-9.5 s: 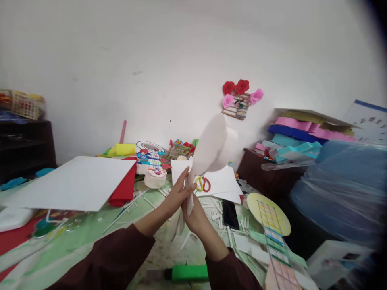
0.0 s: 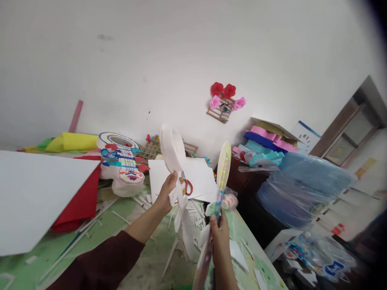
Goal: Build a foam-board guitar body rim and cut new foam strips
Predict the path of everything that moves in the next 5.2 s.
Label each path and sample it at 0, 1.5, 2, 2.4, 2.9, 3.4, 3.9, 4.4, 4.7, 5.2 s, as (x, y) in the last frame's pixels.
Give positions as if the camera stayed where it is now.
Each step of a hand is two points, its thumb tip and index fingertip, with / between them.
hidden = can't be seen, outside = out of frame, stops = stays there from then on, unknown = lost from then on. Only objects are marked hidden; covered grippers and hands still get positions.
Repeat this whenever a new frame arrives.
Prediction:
white foam guitar base with rim: (178, 171) (158, 201) (164, 220) (162, 223) (166, 229) (165, 231) (161, 230) (166, 233) stops
yellow painted guitar panel with strings: (220, 193) (208, 196) (208, 201) stops
left hand: (178, 172)/(181, 176) (166, 201)/(169, 191) (175, 244)/(179, 226) (161, 289)/(166, 269) (140, 274)/(147, 257) (125, 231)/(135, 219) (121, 223)/(131, 217) (128, 247)/(132, 243) (126, 235)/(139, 221) (125, 236)/(138, 214)
right hand: (211, 215)/(219, 206) (227, 205)/(218, 208) unknown

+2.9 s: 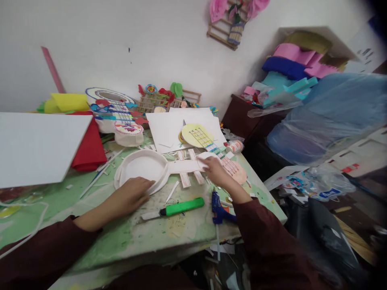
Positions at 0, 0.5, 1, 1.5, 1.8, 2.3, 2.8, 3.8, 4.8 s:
white foam guitar base with rim: (166, 168) (164, 169) (163, 169) (167, 171) (167, 171) (169, 172) (170, 175) (170, 171) (170, 172)
left hand: (149, 195)/(154, 186) (129, 170)/(138, 162) (127, 165)/(136, 161) (135, 180)/(140, 178) (131, 172)/(142, 164) (132, 173)/(139, 158) (138, 175)/(143, 162) (137, 175)/(141, 169) (137, 182)/(132, 182)
right hand: (205, 170)/(199, 162) (147, 195)/(153, 183) (123, 197)/(131, 192) (150, 203)/(154, 198) (145, 206)/(151, 196) (142, 197)/(149, 195) (131, 200)/(138, 197) (144, 202)/(141, 195) (213, 169)/(216, 161)

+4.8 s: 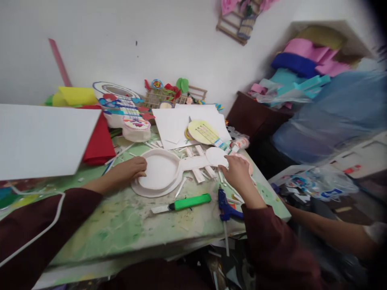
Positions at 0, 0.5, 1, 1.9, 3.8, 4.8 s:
white foam guitar base with rim: (178, 167) (180, 167) (178, 168) (154, 193) (176, 165) (180, 164)
yellow painted guitar panel with strings: (218, 143) (218, 142) (218, 144) (214, 144) (175, 121) (174, 119)
left hand: (147, 176)/(141, 175) (163, 161)/(164, 150) (165, 155)/(168, 152) (161, 156)/(161, 162) (154, 134)/(160, 133) (155, 137)/(160, 133)
right hand: (221, 165)/(224, 158) (233, 155)/(237, 154) (233, 153)/(235, 150) (244, 124)/(241, 120) (200, 129)/(196, 131) (187, 161)/(202, 142)

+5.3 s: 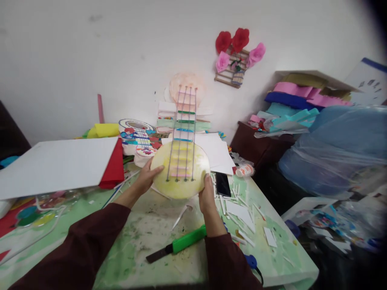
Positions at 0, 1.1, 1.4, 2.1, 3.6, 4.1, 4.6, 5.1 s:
white foam guitar base with rim: (172, 141) (190, 139) (184, 147) (177, 152) (170, 201) (163, 188) (185, 178) (176, 181)
yellow painted guitar panel with strings: (183, 145) (206, 155) (200, 153) (190, 157) (180, 169) (179, 164) (166, 148) (166, 152)
left hand: (164, 167)/(162, 155) (173, 191)/(171, 168) (171, 181)/(172, 169) (170, 183)/(172, 169) (166, 177)/(170, 177) (165, 175)/(167, 174) (150, 165)/(161, 164) (149, 166)/(158, 162)
right hand: (207, 174)/(204, 169) (219, 178)/(215, 173) (216, 178)/(213, 172) (210, 177)/(210, 173) (201, 182)/(199, 179) (202, 177)/(202, 176) unknown

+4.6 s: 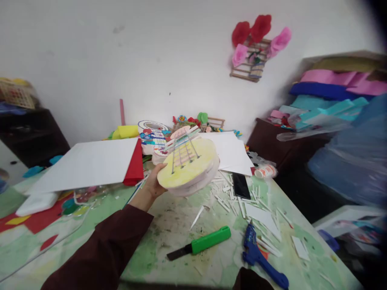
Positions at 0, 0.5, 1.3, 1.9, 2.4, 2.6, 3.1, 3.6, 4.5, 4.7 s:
white foam guitar base with rim: (203, 179) (193, 181) (197, 185) (182, 145) (187, 153) (187, 160) (186, 162) (186, 163) (186, 153) (186, 154)
yellow painted guitar panel with strings: (183, 148) (183, 152) (187, 156) (197, 163) (204, 168) (205, 169) (206, 172) stops
blue hot glue gun: (255, 255) (255, 255) (275, 237) (274, 223) stops
left hand: (168, 165)/(178, 164) (167, 166)/(176, 162) (172, 172)/(181, 169) (182, 177)/(183, 167) (189, 183)/(189, 174) (190, 184)/(190, 176) (192, 188)/(191, 180) (193, 190)/(191, 180) stops

